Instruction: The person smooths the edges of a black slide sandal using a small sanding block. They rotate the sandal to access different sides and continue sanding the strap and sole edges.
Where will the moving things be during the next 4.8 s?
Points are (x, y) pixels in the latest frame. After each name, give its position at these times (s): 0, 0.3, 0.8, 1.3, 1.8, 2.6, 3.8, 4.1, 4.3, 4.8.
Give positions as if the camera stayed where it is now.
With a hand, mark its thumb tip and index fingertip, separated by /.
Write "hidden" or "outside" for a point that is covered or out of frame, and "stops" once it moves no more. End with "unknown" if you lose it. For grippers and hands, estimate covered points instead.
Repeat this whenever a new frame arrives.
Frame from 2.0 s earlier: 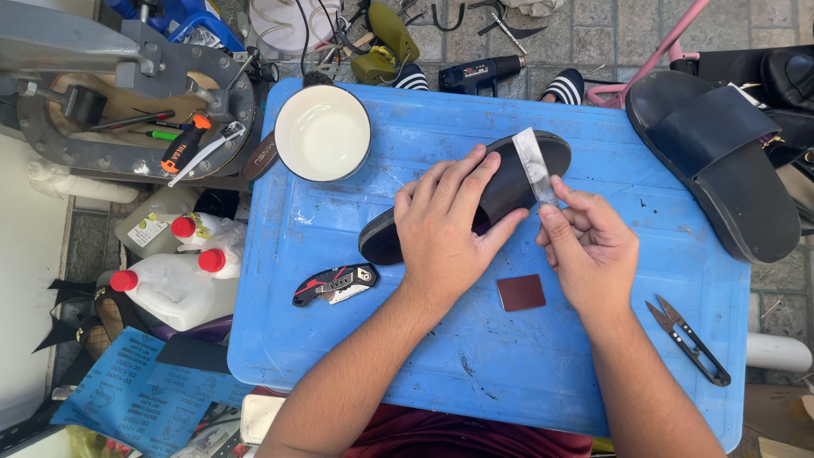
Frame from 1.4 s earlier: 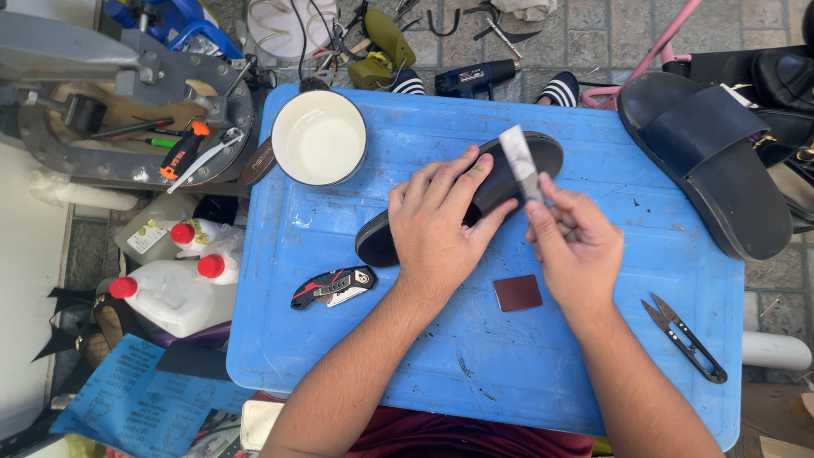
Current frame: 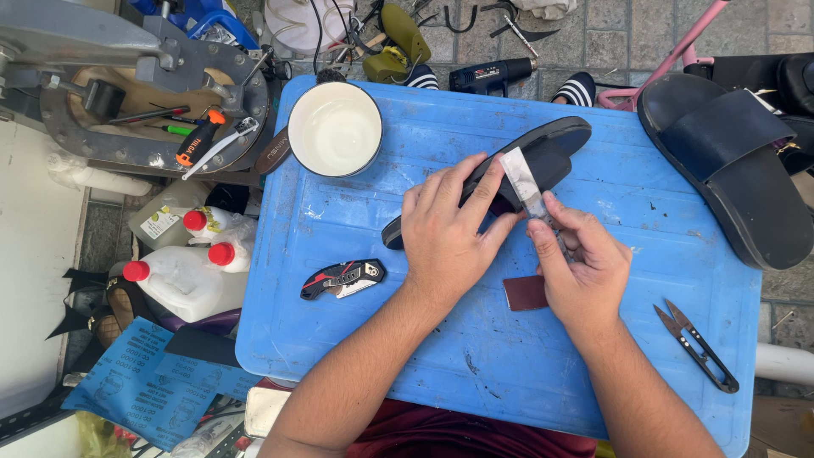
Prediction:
black slide sandal: (490, 182) (493, 182) (494, 185) (489, 181) (488, 163) (495, 158) (493, 193) (521, 197) (513, 217) (500, 206)
metal ruler with white-wrapped tip: (541, 214) (542, 211) (544, 204) (597, 192) (591, 200) (606, 200) (620, 197) (597, 242) stops
left hand: (516, 220)/(497, 160) (517, 217)/(500, 158) (519, 217)/(499, 157) (473, 213)/(462, 162) (459, 201)/(468, 155) (469, 201)/(470, 155) (536, 255)/(523, 231) (511, 205)/(504, 193) (506, 209)/(507, 198) (509, 234)/(515, 177)
right hand: (535, 227)/(546, 202) (534, 223)/(545, 201) (536, 219)/(547, 197) (597, 200)/(605, 181) (577, 208)/(592, 175) (593, 207)/(609, 173) (615, 204)/(641, 183) (637, 216)/(645, 200) (659, 248)/(669, 241) (667, 329)/(686, 319)

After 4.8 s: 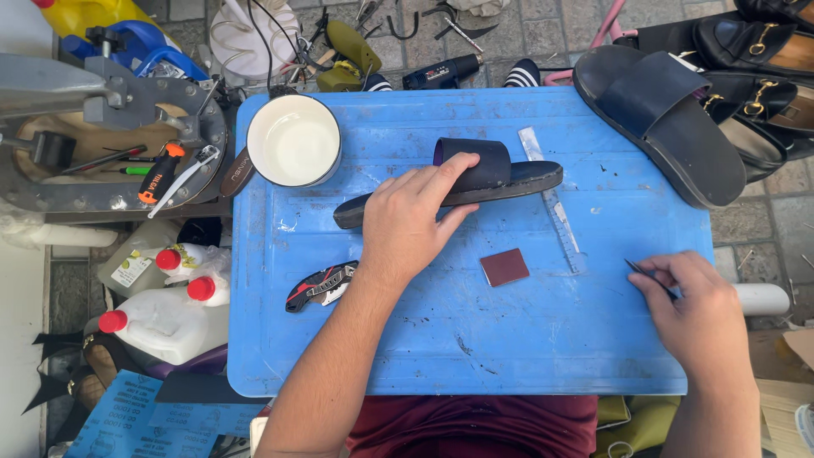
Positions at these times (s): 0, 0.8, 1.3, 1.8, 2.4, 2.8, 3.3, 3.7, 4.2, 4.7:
black thread snips: (654, 280) (545, 205) (545, 220) (535, 216) (538, 214) (544, 197) (544, 213) (543, 214) (536, 180) (545, 181)
left hand: (476, 210)/(471, 155) (494, 214)/(481, 154) (501, 218)/(493, 157) (498, 217)/(496, 159) stops
right hand: (634, 278)/(648, 266) (525, 216)/(543, 186) (532, 198)/(542, 171) (525, 191)/(534, 169) (533, 186)/(551, 170) (527, 207)/(543, 180) (534, 195)/(539, 179) (533, 196)/(534, 181) (529, 196)/(532, 177) (540, 197)/(545, 174)

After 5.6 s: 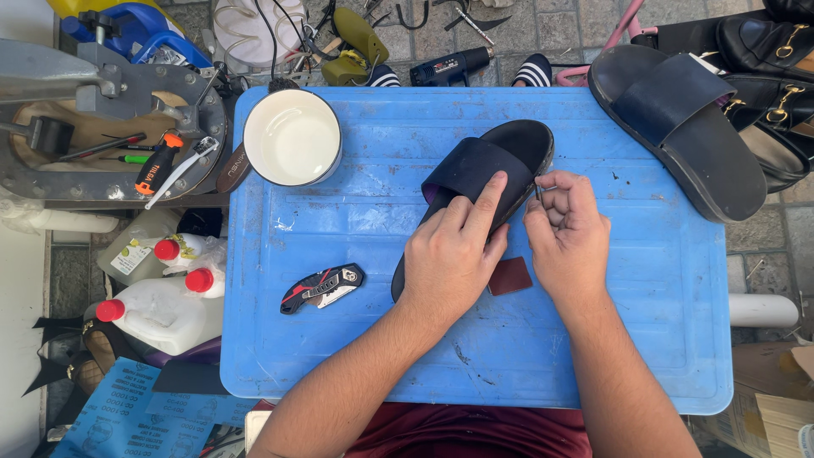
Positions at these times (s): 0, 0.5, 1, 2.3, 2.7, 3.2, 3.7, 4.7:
right hand: (534, 199)/(542, 184) (536, 210)/(547, 183) (535, 210)/(543, 185) (540, 215)/(545, 191) (534, 212)/(543, 192) (538, 208)/(542, 190) (537, 214)/(541, 190) (537, 206)/(540, 188)

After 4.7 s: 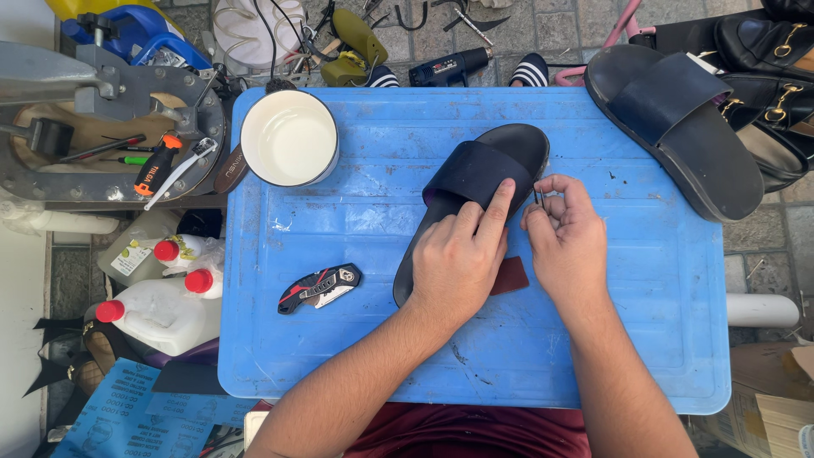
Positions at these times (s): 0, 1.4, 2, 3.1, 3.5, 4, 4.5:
black slide sandal: (473, 195) (467, 195) (466, 194) (460, 187) stops
black thread snips: (538, 201) (532, 205) (532, 201) (620, 205) (572, 226) (528, 199) (523, 206)
left hand: (498, 226)/(509, 181) (498, 232)/(501, 180) (497, 230)/(500, 180) (467, 235)/(475, 175) (464, 221)/(472, 174) (472, 221)/(477, 169) (477, 223)/(484, 174)
right hand: (533, 206)/(536, 188) (529, 213)/(535, 193) (526, 207)/(530, 190) (597, 191)/(601, 194) (558, 232)/(571, 213) (539, 207)/(536, 201) (542, 217)/(533, 209)

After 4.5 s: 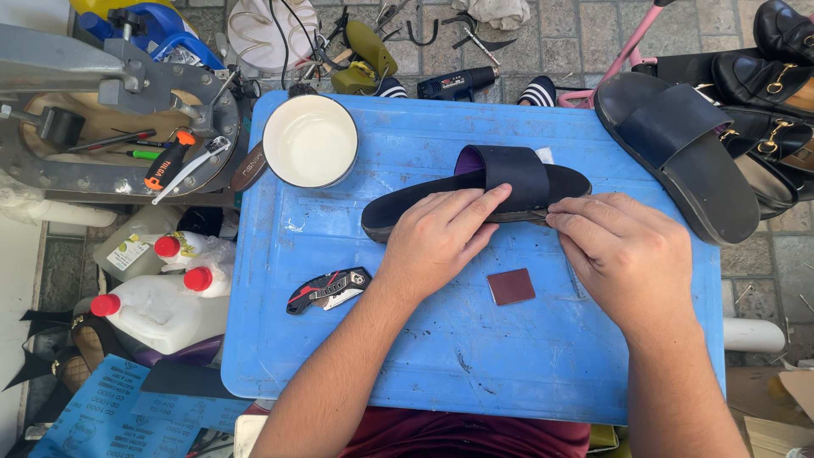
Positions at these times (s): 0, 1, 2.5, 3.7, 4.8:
black slide sandal: (481, 191) (483, 190) (505, 179) (490, 180) (491, 193)
black thread snips: (542, 216) (531, 220) (608, 209) (614, 214) (583, 233)
left hand: (494, 231)/(506, 184) (495, 230)/(506, 182) (507, 198)/(507, 177) (499, 208)/(486, 196) (462, 227)/(469, 186)
right hand: (560, 228)/(552, 220) (544, 226)/(541, 222) (560, 191)/(583, 172) (561, 199)/(585, 177) (548, 215)/(557, 189)

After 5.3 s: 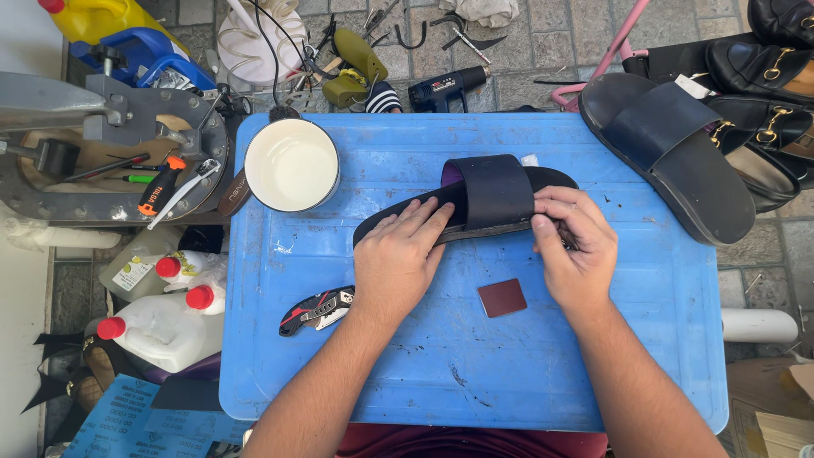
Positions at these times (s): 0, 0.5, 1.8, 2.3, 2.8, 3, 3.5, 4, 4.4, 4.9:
black slide sandal: (468, 206) (471, 206) (470, 211) (446, 210) stops
metal ruler with white-wrapped tip: (529, 160) (529, 160) (529, 160) (529, 160) (529, 160) (529, 160) (548, 217) (529, 225) (517, 216) (516, 219)
black thread snips: (566, 237) (546, 238) (573, 246) (540, 283) (591, 233) (608, 216) (607, 191) stops
small dark red sanding block: (501, 298) (501, 298) (501, 298) (501, 298) (440, 309) (421, 307) stops
left hand: (442, 245)/(447, 203) (447, 241)/(450, 201) (454, 264)/(466, 215) (400, 241)/(433, 196) (469, 209)/(477, 185) (480, 237)/(463, 208) (462, 221)/(458, 205) (460, 257)/(454, 220) stops
right hand: (538, 215)/(532, 207) (507, 224)/(531, 210) (532, 249)/(531, 194) (506, 305)/(483, 280) (537, 252)/(527, 235) (579, 212)/(592, 182) (536, 228)/(550, 196) (535, 239)/(533, 216) (519, 223)/(519, 205) (518, 222)/(516, 206)

